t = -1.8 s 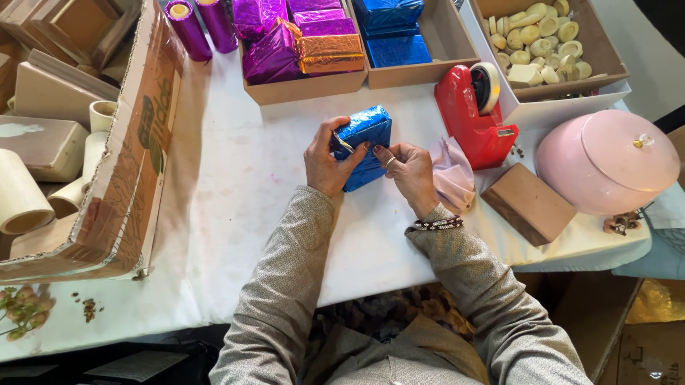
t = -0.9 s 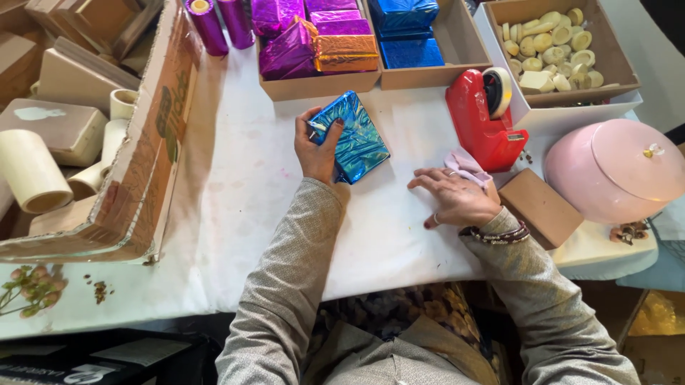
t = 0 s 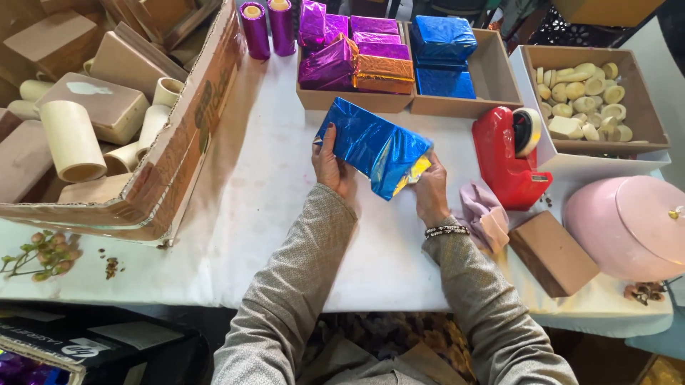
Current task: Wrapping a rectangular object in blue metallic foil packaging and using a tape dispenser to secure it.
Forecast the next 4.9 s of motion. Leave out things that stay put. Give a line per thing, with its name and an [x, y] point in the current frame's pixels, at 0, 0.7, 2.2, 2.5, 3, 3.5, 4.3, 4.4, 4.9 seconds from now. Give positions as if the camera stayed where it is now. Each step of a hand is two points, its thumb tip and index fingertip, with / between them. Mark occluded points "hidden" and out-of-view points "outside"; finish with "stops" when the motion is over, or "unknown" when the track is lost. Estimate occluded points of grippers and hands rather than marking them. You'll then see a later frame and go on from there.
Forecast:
blue foil-wrapped block: [372, 147] [410, 144] [399, 156] [397, 150] [395, 155] [396, 163] [408, 169] [392, 164] [394, 163]
left hand: [332, 126]/[330, 126] [363, 133]/[360, 135] [393, 182]/[371, 115] [388, 173]/[375, 141] [389, 165]/[360, 142] [404, 177]/[372, 128] [443, 141]/[428, 140] [406, 127]/[388, 108] [386, 174]/[359, 149]
right hand: [408, 160]/[411, 145] [411, 161]/[433, 135] [414, 182]/[409, 147] [413, 168]/[420, 139] [419, 165]/[426, 135] [390, 184]/[402, 154] [386, 187]/[401, 150] [387, 187]/[401, 154] [399, 178]/[408, 154]

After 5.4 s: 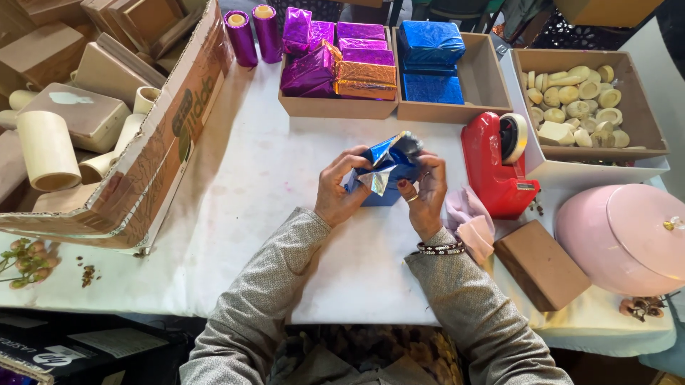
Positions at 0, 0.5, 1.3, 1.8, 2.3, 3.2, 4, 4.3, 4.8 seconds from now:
blue foil-wrapped block: [383, 171] [381, 170] [382, 172] [391, 170] [400, 178] [384, 177] stops
left hand: [374, 178]/[366, 166] [375, 184]/[373, 162] [386, 185]/[363, 148] [411, 185]/[389, 137] [410, 161]/[395, 160] [368, 194]/[368, 157] [355, 150]/[353, 141] [366, 146]/[351, 142] [360, 147]/[350, 125]
right hand: [399, 181]/[417, 160] [388, 184]/[400, 164] [395, 184]/[412, 158] [387, 190]/[412, 146] [371, 196]/[409, 148] [378, 196]/[400, 158] stops

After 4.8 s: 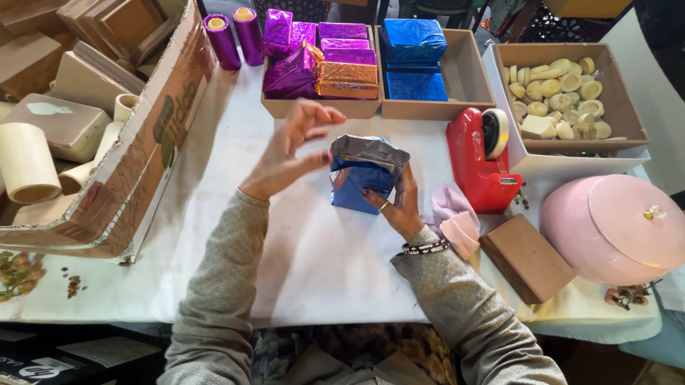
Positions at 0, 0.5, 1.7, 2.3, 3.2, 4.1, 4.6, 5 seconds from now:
blue foil-wrapped block: [365, 174] [371, 169] [364, 177] [368, 169] [344, 142] [381, 150] [369, 165] [386, 158]
left hand: [336, 145]/[326, 124] [363, 187]/[337, 154] [361, 180]/[359, 172] [307, 142]/[311, 124] [350, 169]/[320, 150] [349, 162]/[346, 143] [359, 188]/[328, 131] [402, 190]/[377, 158]
right hand: [363, 192]/[381, 155] [379, 181]/[402, 145] [381, 174]/[382, 174] [394, 157]/[401, 142] [359, 181]/[365, 161] [408, 149]/[397, 134] [383, 183]/[381, 144] [381, 170]/[379, 141]

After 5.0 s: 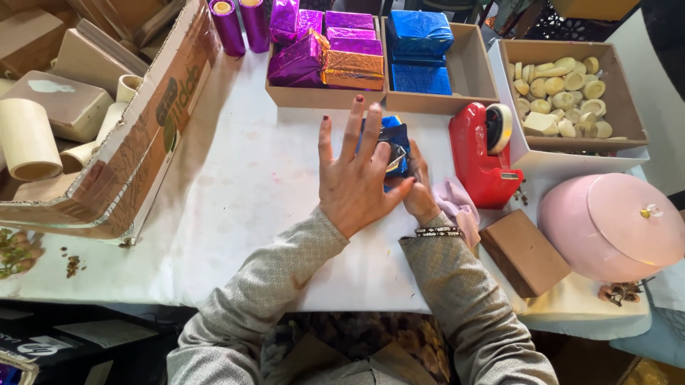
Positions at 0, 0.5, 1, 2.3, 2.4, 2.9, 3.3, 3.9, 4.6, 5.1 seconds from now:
blue foil-wrapped block: [394, 150] [394, 163] [379, 167] [378, 168] [378, 164] [379, 162] [368, 157] stops
left hand: [409, 183]/[386, 150] [414, 143]/[405, 142] [387, 156]/[383, 148] [394, 129]/[396, 119] [399, 110]/[404, 101] [374, 183]/[365, 150] [368, 172]/[343, 131] [331, 147]/[346, 134] [351, 168]/[334, 137] [359, 165]/[336, 137]
right hand: [388, 162]/[386, 133] [387, 177]/[392, 132] [385, 179]/[386, 142] [384, 181]/[386, 141] [384, 180]/[385, 141] [386, 180]/[388, 143] [394, 165]/[402, 136] [387, 169]/[399, 133] [394, 164]/[400, 136] [392, 163]/[407, 126]

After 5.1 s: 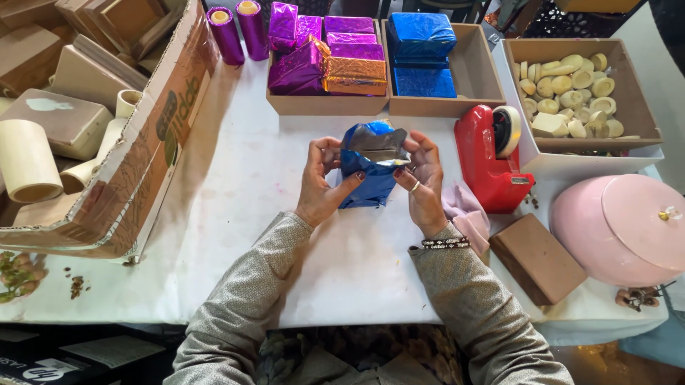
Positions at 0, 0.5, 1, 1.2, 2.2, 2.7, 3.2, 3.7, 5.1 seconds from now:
blue foil-wrapped block: [370, 165] [367, 165] [368, 168] [367, 172] [371, 177] [369, 180] [367, 180] [369, 175] [366, 171]
left hand: [362, 174]/[339, 146] [358, 172]/[336, 144] [359, 172]/[347, 160] [362, 173]/[356, 166] [369, 176]/[371, 164] [362, 177]/[364, 168] [371, 189]/[372, 174] [366, 181]/[373, 171] [369, 173]/[358, 156]
right hand: [396, 172]/[411, 133] [390, 170]/[396, 150] [387, 171]/[393, 158] [384, 175]/[389, 163] [384, 179]/[385, 152] [370, 191]/[383, 166] [374, 183]/[384, 177] [376, 179]/[380, 177] [376, 173]/[385, 148]

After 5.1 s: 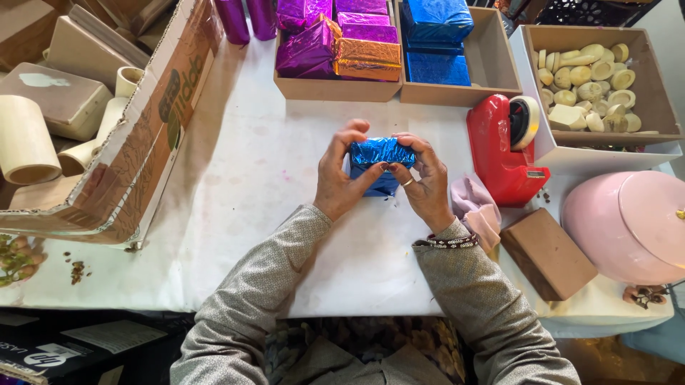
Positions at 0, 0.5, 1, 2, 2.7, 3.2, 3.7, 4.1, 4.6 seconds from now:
strip of clear tape: hidden hidden hidden hidden [540, 150] [535, 184] [537, 198] [392, 167] [388, 164]
left hand: [383, 166]/[373, 147] [383, 162]/[360, 123] [382, 162]/[359, 125] [379, 161]/[359, 133] [379, 161]/[359, 134] [379, 161]/[358, 135] [380, 161]/[361, 134] [381, 162]/[361, 137] [380, 169]/[381, 151]
right hand: [390, 166]/[401, 140] [386, 199]/[409, 145] [410, 228]/[404, 178] [547, 162]/[552, 161] [547, 161]/[542, 167] [533, 187]/[530, 194] [547, 189]/[545, 194] [397, 170]/[394, 175] [392, 166]/[388, 174]

